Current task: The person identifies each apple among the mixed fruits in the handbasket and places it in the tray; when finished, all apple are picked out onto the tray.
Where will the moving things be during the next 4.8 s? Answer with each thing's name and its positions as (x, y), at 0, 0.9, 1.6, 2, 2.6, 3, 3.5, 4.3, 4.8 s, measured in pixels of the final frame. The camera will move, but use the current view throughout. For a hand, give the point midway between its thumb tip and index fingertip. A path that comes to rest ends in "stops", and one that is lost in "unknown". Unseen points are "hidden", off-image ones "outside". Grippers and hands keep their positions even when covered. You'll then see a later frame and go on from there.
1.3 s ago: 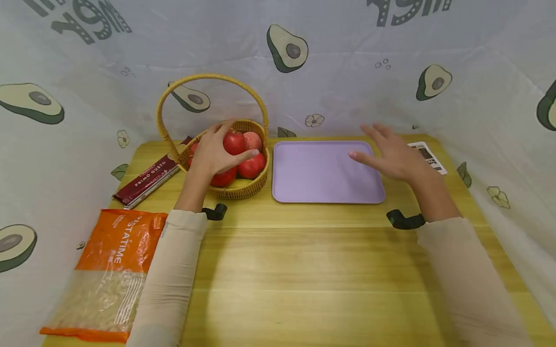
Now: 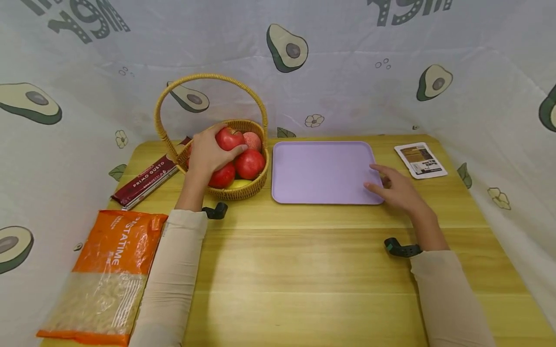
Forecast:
red apple: (230, 140) (232, 140) (254, 143) (280, 148) (304, 153) (302, 146) stops
left hand: (245, 134) (247, 135) (265, 137) (292, 143) (317, 146) (314, 140) (315, 142) (289, 152) (245, 151)
right hand: (379, 175) (386, 180) stops

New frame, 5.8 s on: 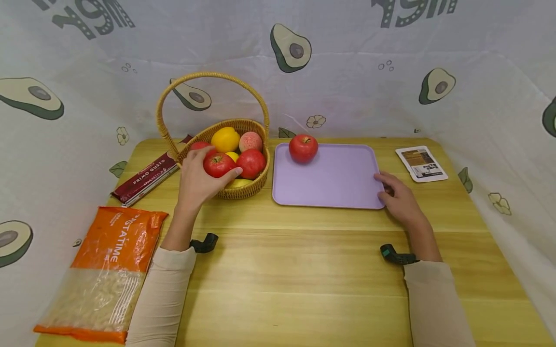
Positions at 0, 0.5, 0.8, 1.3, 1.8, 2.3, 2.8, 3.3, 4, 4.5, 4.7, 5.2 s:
red apple: (219, 167) (221, 167) (221, 166) (223, 164) (233, 159) (262, 155) (304, 150) (333, 147) (342, 150) stops
left hand: (235, 158) (236, 161) (236, 161) (238, 158) (249, 153) (278, 148) (318, 143) (347, 141) (356, 146) stops

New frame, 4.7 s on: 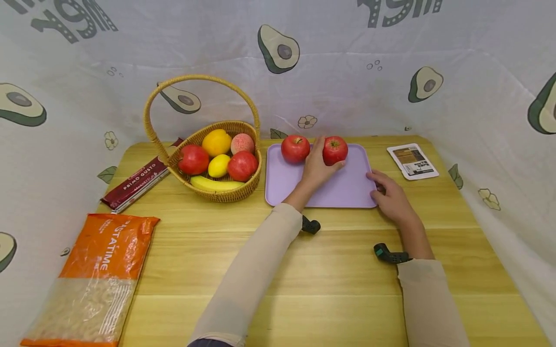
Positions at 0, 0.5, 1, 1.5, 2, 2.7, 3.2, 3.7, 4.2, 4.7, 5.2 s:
left hand: (346, 147) (342, 148) (276, 157) (252, 158) (250, 157) (251, 152) stops

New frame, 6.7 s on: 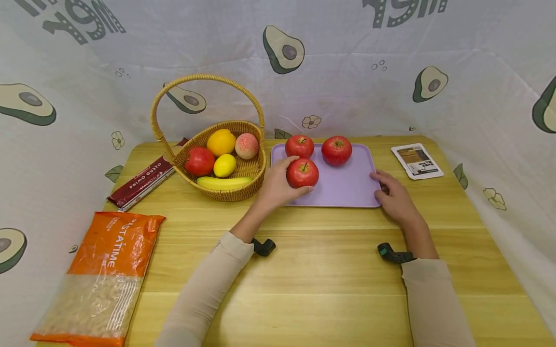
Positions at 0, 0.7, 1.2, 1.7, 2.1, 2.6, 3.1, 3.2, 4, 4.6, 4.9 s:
left hand: (316, 172) (310, 172) (296, 170) (246, 160) (222, 158) (213, 158) (212, 155) (211, 155) (213, 158) (217, 158) (221, 157)

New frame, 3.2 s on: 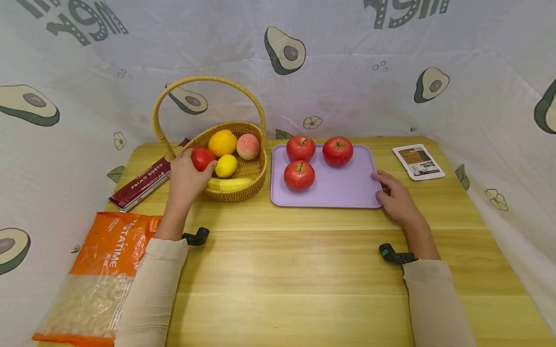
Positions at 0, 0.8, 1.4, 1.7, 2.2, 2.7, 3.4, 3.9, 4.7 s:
red apple: (202, 160) (204, 161) (206, 161) (207, 161) (207, 160) (217, 157) (251, 156) (288, 158) (337, 170)
left hand: (212, 155) (214, 158) (218, 159) (222, 157) (221, 155) (230, 153) (266, 153) (303, 153) (349, 167)

